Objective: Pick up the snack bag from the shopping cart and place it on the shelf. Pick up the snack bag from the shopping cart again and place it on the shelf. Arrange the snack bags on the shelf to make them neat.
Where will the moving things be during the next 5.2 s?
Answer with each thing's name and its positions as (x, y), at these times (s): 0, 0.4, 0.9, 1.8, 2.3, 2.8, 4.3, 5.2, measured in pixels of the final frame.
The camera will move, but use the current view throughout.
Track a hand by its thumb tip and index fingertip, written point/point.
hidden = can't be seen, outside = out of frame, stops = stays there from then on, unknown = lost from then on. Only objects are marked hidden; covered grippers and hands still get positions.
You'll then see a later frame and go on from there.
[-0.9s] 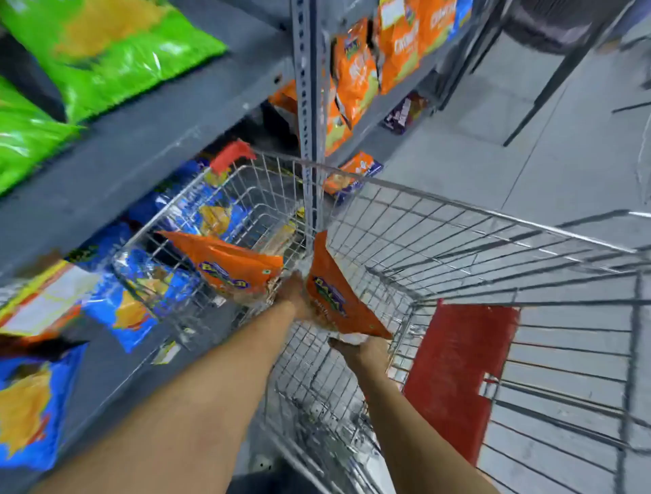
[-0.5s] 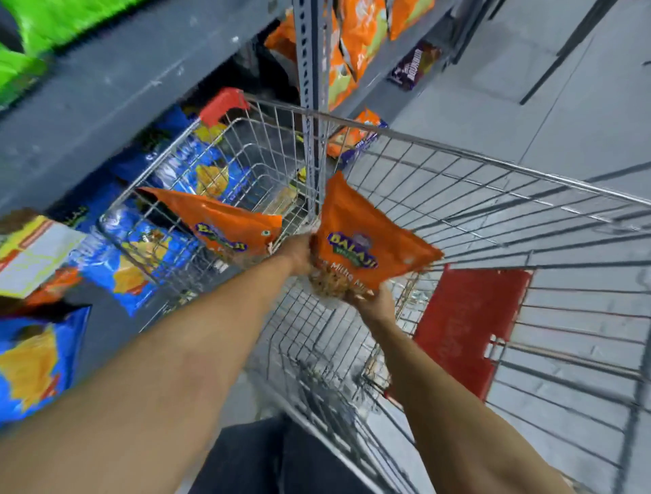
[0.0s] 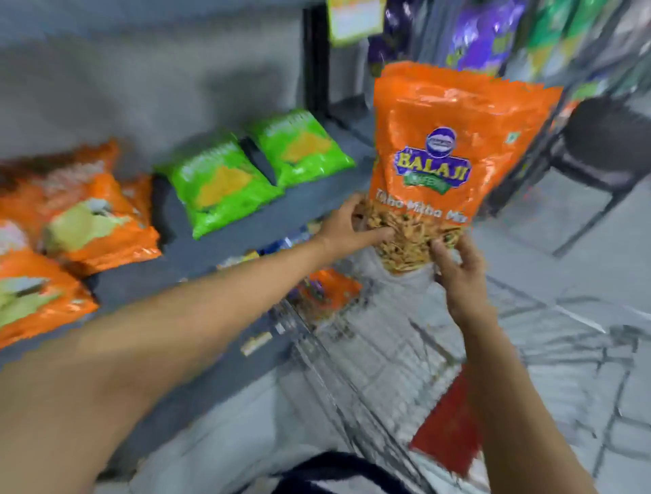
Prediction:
orange Balaji Tikha Mitha Mix snack bag: (435, 168) outside outside hidden hidden hidden outside outside
orange Balaji Tikha Mitha Mix snack bag: (328, 292) (328, 292) (328, 292) (328, 292) (319, 288) (338, 276) hidden hidden
left hand: (382, 236)/(373, 205) outside outside (278, 246)/(275, 242) unknown
right hand: (430, 242)/(432, 231) outside outside (323, 275)/(322, 276) (321, 323)/(345, 308) (328, 316)/(334, 302) outside outside

